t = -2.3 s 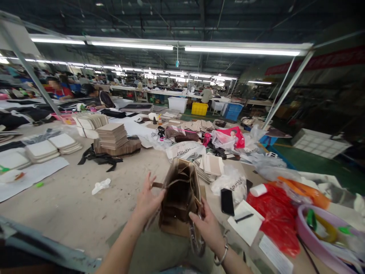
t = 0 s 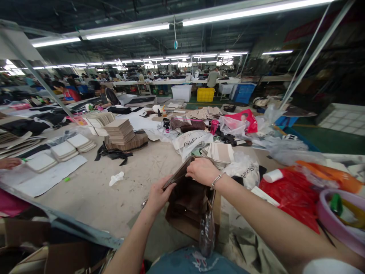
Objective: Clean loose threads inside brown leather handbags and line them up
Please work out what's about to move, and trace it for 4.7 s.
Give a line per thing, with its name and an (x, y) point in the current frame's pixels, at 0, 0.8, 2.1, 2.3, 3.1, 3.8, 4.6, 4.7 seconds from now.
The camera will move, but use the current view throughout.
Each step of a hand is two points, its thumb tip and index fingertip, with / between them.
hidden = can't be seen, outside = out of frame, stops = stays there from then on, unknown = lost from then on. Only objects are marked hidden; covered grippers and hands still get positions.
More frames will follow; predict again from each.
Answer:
brown leather handbag: (191, 194) (192, 194) (189, 188) (189, 187) (189, 183) (189, 183) stops
left hand: (173, 183)/(174, 177) (173, 181)/(174, 175) (180, 169)/(179, 167) (179, 167)/(178, 171) (178, 167)/(176, 171) (187, 163)/(188, 161) (188, 163)/(187, 160) (190, 164)/(188, 157)
right hand: (186, 174)/(191, 174) (183, 167)/(187, 167) (182, 164)/(183, 162) (183, 164)/(183, 158) (190, 159)/(189, 155) (189, 158)/(192, 156) (195, 155)/(196, 154) (195, 154)/(196, 154)

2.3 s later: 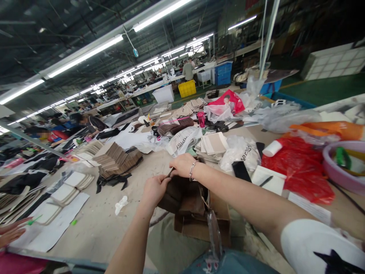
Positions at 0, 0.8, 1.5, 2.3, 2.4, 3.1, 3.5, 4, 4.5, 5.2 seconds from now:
brown leather handbag: (185, 196) (184, 192) (184, 191) (184, 189) (184, 189) (184, 189) (184, 187) (187, 189) (189, 191) (195, 187)
left hand: (169, 178)/(170, 183) (168, 179)/(168, 183) (176, 171)/(178, 169) (177, 171)/(176, 168) (179, 172)/(176, 165) (180, 163)/(182, 164) (181, 164)/(183, 159) (184, 161)/(185, 163) (180, 161)/(180, 162) (175, 171)/(169, 158)
right hand: (171, 175)/(171, 168) (178, 166)/(176, 161) (177, 166)/(180, 162) (182, 160)/(184, 158) (182, 160)/(183, 158) (182, 162)/(183, 157) (197, 180)/(195, 158) (204, 220)/(205, 179) (219, 200)/(220, 171) (210, 174)/(207, 166)

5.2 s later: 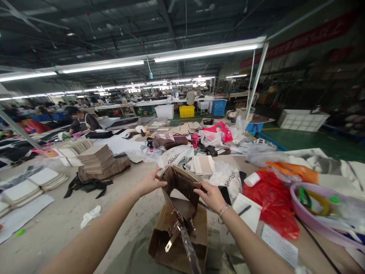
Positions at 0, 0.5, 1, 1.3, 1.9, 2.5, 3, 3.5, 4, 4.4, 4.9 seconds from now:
left hand: (165, 182)/(162, 169) (156, 194)/(165, 173) (177, 184)/(177, 180) (178, 179)/(178, 181) (177, 177)/(176, 179) (178, 176)/(176, 178) (180, 176)/(178, 177) (179, 177)/(177, 178) (181, 178)/(179, 180) stops
right hand: (197, 191)/(195, 183) (197, 181)/(202, 187) (195, 184)/(199, 189) (196, 190)/(193, 180) (190, 182)/(188, 181) (191, 180)/(192, 185) (191, 181)/(194, 187) (190, 186)/(191, 186) (192, 189)/(185, 174) (188, 183)/(189, 170) (185, 178)/(189, 183)

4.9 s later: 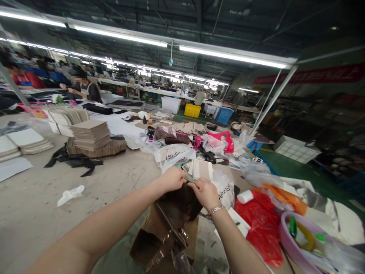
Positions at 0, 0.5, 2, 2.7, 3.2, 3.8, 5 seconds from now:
brown leather handbag: (178, 213) (177, 213) (179, 206) (175, 213) (177, 213) (175, 212) (171, 224)
left hand: (186, 181)/(182, 182) (186, 180)/(181, 182) (165, 181)/(175, 161) (181, 176)/(181, 176) (182, 175)/(181, 176) (182, 174)/(181, 176) (163, 193)/(176, 180)
right hand: (190, 183)/(192, 189) (194, 190)/(195, 190) (192, 182)/(194, 186) (192, 187)/(194, 192) (191, 187)/(195, 195) (185, 181)/(189, 184) (192, 193)/(193, 195)

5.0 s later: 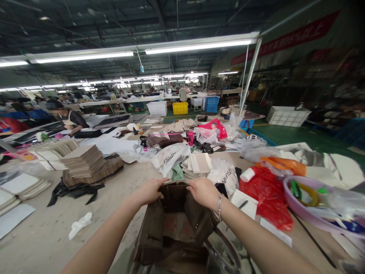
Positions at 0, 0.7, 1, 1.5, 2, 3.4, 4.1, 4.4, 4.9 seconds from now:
brown leather handbag: (176, 222) (180, 226) (182, 226) (181, 226) (180, 225) (176, 219) (178, 219) (179, 218) (181, 217)
left hand: (161, 196)/(171, 180) (177, 184)/(175, 185) (178, 183)/(175, 184) (178, 184)/(177, 183) (179, 189)/(177, 175) (166, 190)/(167, 189) (167, 186)/(166, 189) (167, 189)/(165, 188) (177, 182)/(177, 181)
right hand: (188, 187)/(191, 189) (187, 189)/(191, 190) (185, 194)/(190, 190) (183, 184)/(187, 186) (184, 182)/(187, 184) (186, 178)/(189, 181) (186, 179)/(186, 179) stops

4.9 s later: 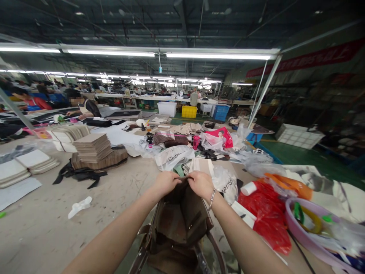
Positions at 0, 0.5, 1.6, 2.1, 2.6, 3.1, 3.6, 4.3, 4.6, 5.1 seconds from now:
right hand: (190, 178)/(189, 180) (188, 179)/(183, 179) (186, 178)/(183, 178) (186, 178)/(183, 177) (186, 177)/(184, 177) (184, 182)/(184, 172) (178, 179)/(178, 178) (179, 181)/(179, 179) stops

